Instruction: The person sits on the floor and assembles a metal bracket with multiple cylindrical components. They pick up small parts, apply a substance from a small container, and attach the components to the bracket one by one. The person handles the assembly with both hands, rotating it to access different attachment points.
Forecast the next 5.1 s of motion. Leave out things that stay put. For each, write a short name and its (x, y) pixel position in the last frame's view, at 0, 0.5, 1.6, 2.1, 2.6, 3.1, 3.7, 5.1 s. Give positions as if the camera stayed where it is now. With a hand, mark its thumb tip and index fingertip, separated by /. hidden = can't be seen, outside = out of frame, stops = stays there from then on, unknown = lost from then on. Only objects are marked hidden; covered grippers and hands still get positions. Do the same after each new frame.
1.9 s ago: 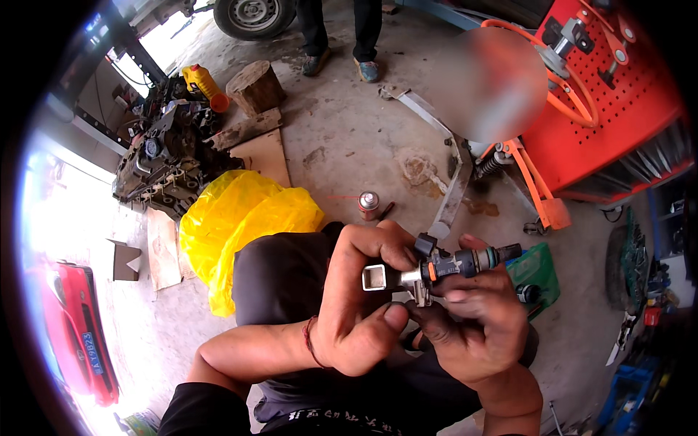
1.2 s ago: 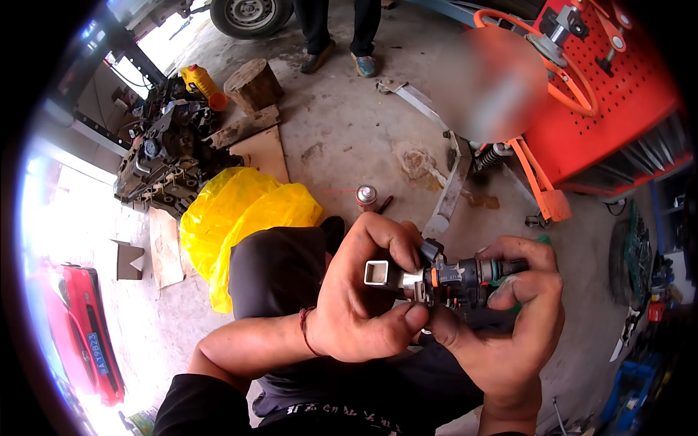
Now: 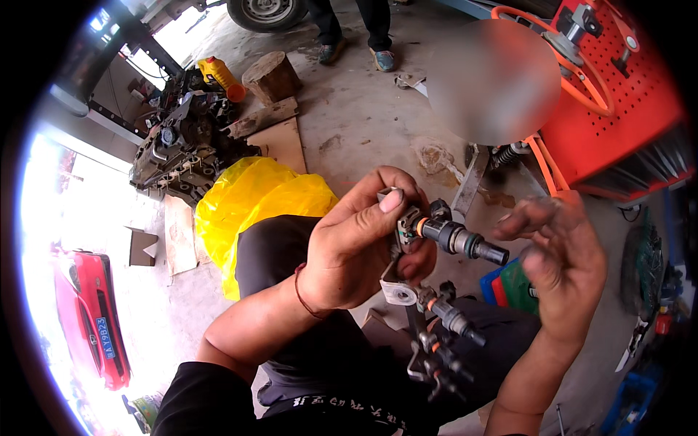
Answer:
metal fuel rail with four injectors: (412, 294) (408, 274) (420, 302) (416, 296) (404, 291) (410, 297) (405, 299) (414, 267)
left hand: (387, 192)/(413, 193) (354, 174)/(394, 165) (380, 244)/(389, 187) (367, 235)/(380, 194) (354, 243)/(360, 194) (368, 273)/(380, 230) (356, 262)/(362, 209) (402, 233)/(420, 222)
right hand: (517, 254)/(526, 202) (425, 324)/(433, 241) (411, 338)/(421, 274) (413, 333)/(419, 265) (402, 330)/(409, 255) (405, 320)/(403, 260) (403, 317)/(395, 263) (410, 239)/(419, 231)

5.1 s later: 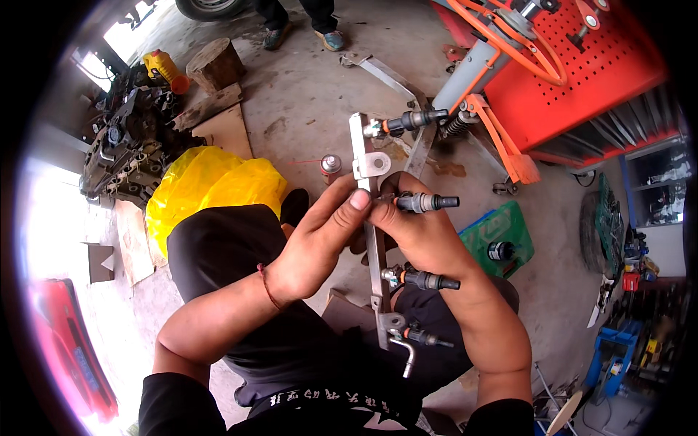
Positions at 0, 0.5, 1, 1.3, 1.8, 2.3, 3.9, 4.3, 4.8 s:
metal fuel rail with four injectors: (373, 231) (349, 169) (365, 173) (380, 174) (275, 183) (299, 166) (338, 182) (333, 177) (328, 174)
left hand: (358, 196)/(374, 187) (330, 193)/(341, 187) (346, 199)/(352, 181) (351, 203)/(351, 175) (258, 160)/(281, 161) (275, 160)/(304, 164) (335, 178)/(345, 179) (328, 175)/(337, 174) (322, 174)/(332, 179)
right hand: (367, 201)/(375, 195) (390, 225)/(402, 161) (440, 188)/(421, 187) (448, 190)/(430, 223) (552, 190)/(544, 186) (503, 263)/(507, 255) (463, 281)/(435, 220) (424, 270)/(401, 225) (402, 275)/(390, 227)

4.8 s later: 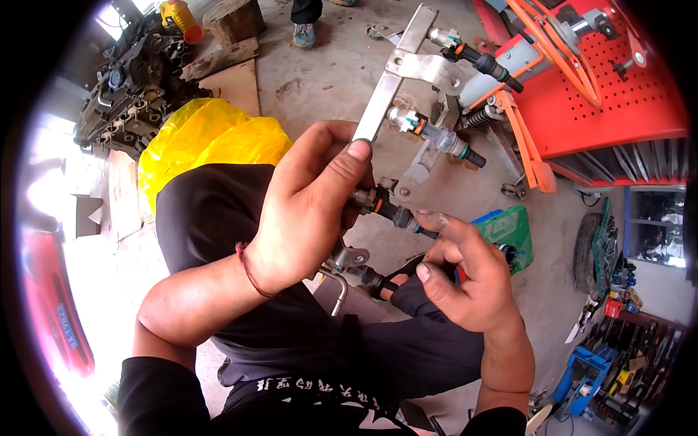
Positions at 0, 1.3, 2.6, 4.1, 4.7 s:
metal fuel rail with four injectors: (365, 142) (357, 140) (370, 152) (334, 150) (342, 138)
left hand: (360, 141)/(367, 149) (358, 140)/(365, 146) (369, 164)/(371, 147) (333, 136)/(348, 145) (331, 126)/(357, 138)
right hand: (424, 270)/(423, 216) (444, 254)/(446, 217) (428, 264)/(409, 228) (427, 255)/(411, 222) (477, 264)/(395, 229)

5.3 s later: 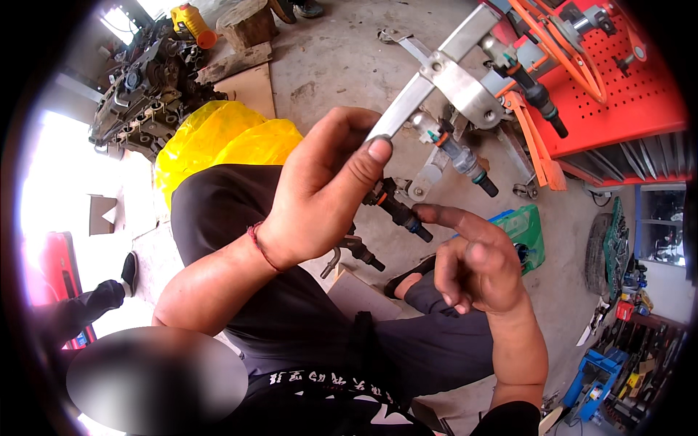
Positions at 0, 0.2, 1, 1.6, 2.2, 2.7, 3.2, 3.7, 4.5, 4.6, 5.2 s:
metal fuel rail with four injectors: (384, 136) (382, 136) (345, 156) (376, 157) (365, 146) (377, 160) (374, 180) (370, 178) (363, 170) (361, 168) (361, 178)
left hand: (386, 142)/(385, 128) (384, 138)/(383, 131) (343, 131)/(367, 146) (375, 143)/(385, 155) (363, 135)/(377, 146) (384, 141)/(398, 154) (385, 147)/(396, 162) (387, 146)/(390, 169) (378, 137)/(387, 152) (377, 140)/(385, 148) (375, 147)/(382, 157)
right hand: (462, 255)/(421, 211) (420, 275)/(417, 213) (575, 224)/(576, 206) (518, 270)/(519, 258) (543, 251)/(534, 242) (518, 246)/(451, 202) (461, 261)/(478, 196) (452, 207)/(432, 176) (448, 209)/(426, 180) (448, 204)/(430, 172) (450, 211)/(418, 186)

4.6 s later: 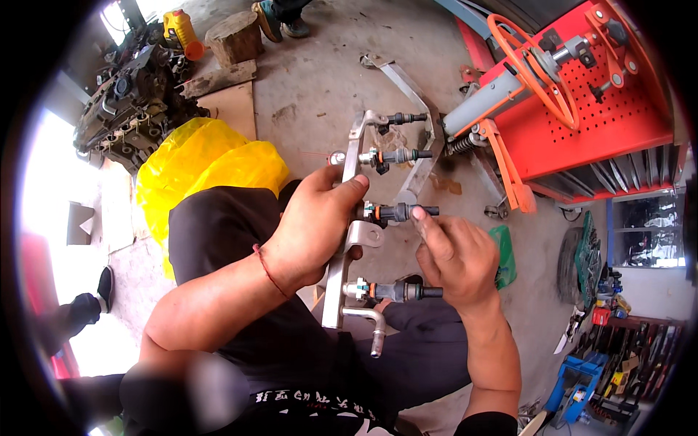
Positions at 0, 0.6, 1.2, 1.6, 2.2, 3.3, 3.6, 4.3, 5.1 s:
metal fuel rail with four injectors: (350, 202) (350, 210) (353, 209) (351, 176) (349, 178) (374, 172) (371, 170) (380, 222) (364, 188)
left hand: (368, 177)/(372, 182) (365, 182)/(369, 190) (369, 184)/(372, 188) (363, 174)/(362, 158) (366, 181)/(356, 151) (377, 181)/(373, 168) (373, 177)/(374, 172) (380, 182)/(393, 223) (366, 167)/(375, 167)
right hand: (429, 234)/(416, 208) (430, 240)/(405, 221) (420, 256)/(423, 203) (452, 289)/(410, 218) (469, 290)/(411, 255) (488, 285)/(487, 275) (517, 287)/(513, 273) (478, 289)/(446, 220) (471, 287)/(428, 211)

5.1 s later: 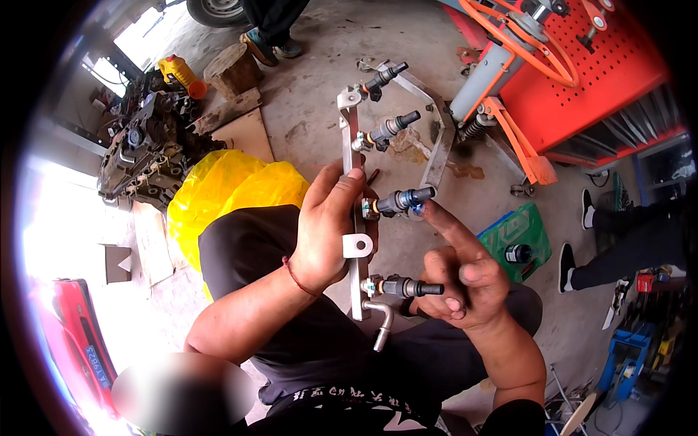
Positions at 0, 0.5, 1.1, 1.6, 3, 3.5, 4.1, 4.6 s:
metal fuel rail with four injectors: (359, 191) (365, 188) (372, 195) (369, 196) (372, 202) (370, 212) (337, 202) (357, 189)
left hand: (355, 171)/(368, 169) (376, 191)/(371, 161) (384, 201)/(376, 172) (382, 202)/(374, 179) (387, 206)/(377, 174) (367, 193)/(391, 207) (323, 171)/(359, 183) (346, 176)/(360, 191)
right hand: (470, 269)/(419, 201) (476, 275)/(431, 231) (442, 273)/(430, 238) (440, 274)/(424, 241) (444, 290)/(410, 278) (457, 268)/(434, 224) (569, 237)/(575, 211) (519, 275)/(521, 260)

